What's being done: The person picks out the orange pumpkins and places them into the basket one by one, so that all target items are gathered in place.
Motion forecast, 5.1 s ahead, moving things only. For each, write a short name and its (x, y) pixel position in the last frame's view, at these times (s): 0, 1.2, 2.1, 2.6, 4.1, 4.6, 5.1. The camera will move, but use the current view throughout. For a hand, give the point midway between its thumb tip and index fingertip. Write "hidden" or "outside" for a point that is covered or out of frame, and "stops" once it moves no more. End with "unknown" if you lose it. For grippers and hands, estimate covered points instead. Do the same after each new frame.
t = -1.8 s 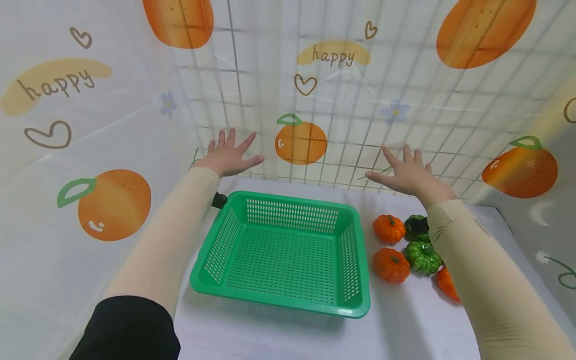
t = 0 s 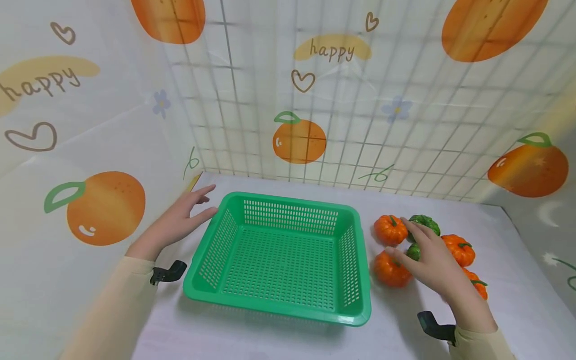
small orange pumpkin: (392, 269) (392, 269) (389, 268) (394, 257) (333, 206) (291, 211) (267, 225)
left hand: (215, 199) (208, 223) stops
right hand: (392, 233) (389, 265) (387, 265) (395, 254) (333, 205) (290, 211) (266, 224)

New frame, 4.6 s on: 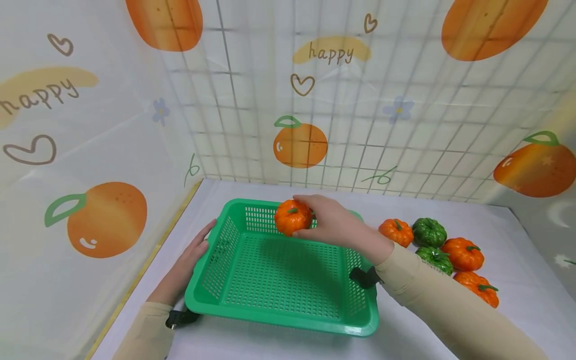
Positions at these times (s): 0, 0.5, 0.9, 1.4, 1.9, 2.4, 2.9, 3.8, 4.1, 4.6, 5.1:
small orange pumpkin: (292, 217) (268, 231) (258, 238) stops
right hand: (292, 216) (268, 231) (258, 238) (256, 239) (255, 241) (256, 241) (257, 239) (264, 226) (274, 217) (307, 206) (363, 212)

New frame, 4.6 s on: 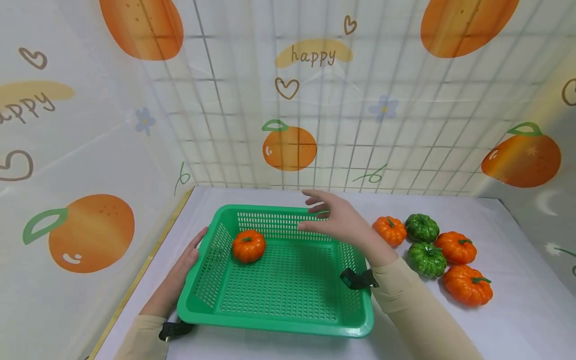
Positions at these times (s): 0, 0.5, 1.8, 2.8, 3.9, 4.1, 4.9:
large orange pumpkin: (467, 286) (467, 286) (467, 286) (466, 285) (447, 253) (433, 246) (376, 225)
right hand: (297, 208) (353, 210) (495, 273) (469, 284) (451, 250) (434, 242) (378, 222)

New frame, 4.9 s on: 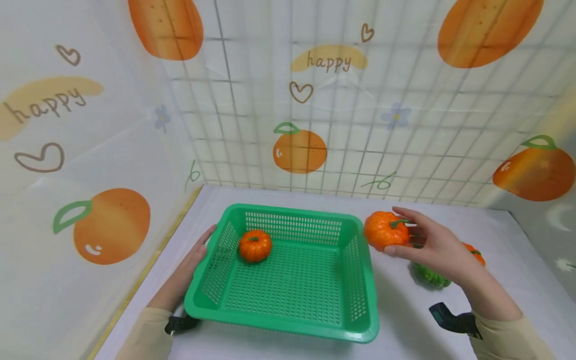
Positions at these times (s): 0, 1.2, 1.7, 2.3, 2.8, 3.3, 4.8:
large orange pumpkin: (386, 231) (303, 229) (280, 243) (258, 275) (242, 291) (237, 291) (238, 292)
right hand: (386, 228) (300, 227) (276, 242) (255, 274) (238, 288) (234, 290) (253, 269)

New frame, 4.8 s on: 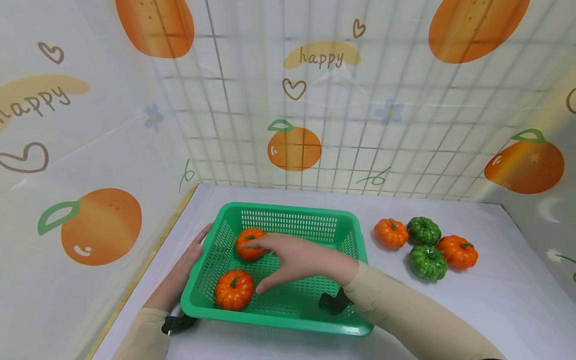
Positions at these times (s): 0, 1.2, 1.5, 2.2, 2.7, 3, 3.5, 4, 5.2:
right hand: (248, 267) (308, 238) (329, 236) (388, 231) (416, 241) (432, 245) (459, 248) (474, 250) (464, 252)

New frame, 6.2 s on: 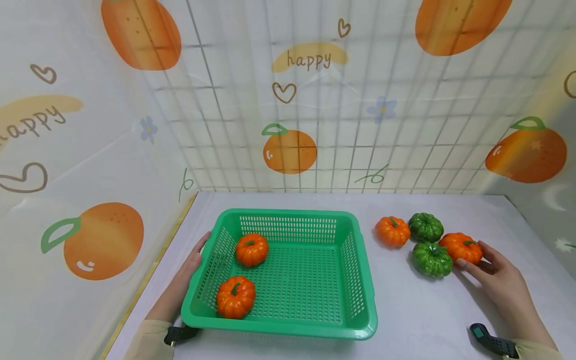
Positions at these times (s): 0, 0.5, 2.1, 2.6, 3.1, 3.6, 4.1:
orange pumpkin: (461, 249) (465, 251) (466, 235) (442, 226) (416, 222) (395, 220) (373, 219)
right hand: (469, 248) (474, 250) (474, 234) (449, 223) (423, 219) (403, 217) (379, 217)

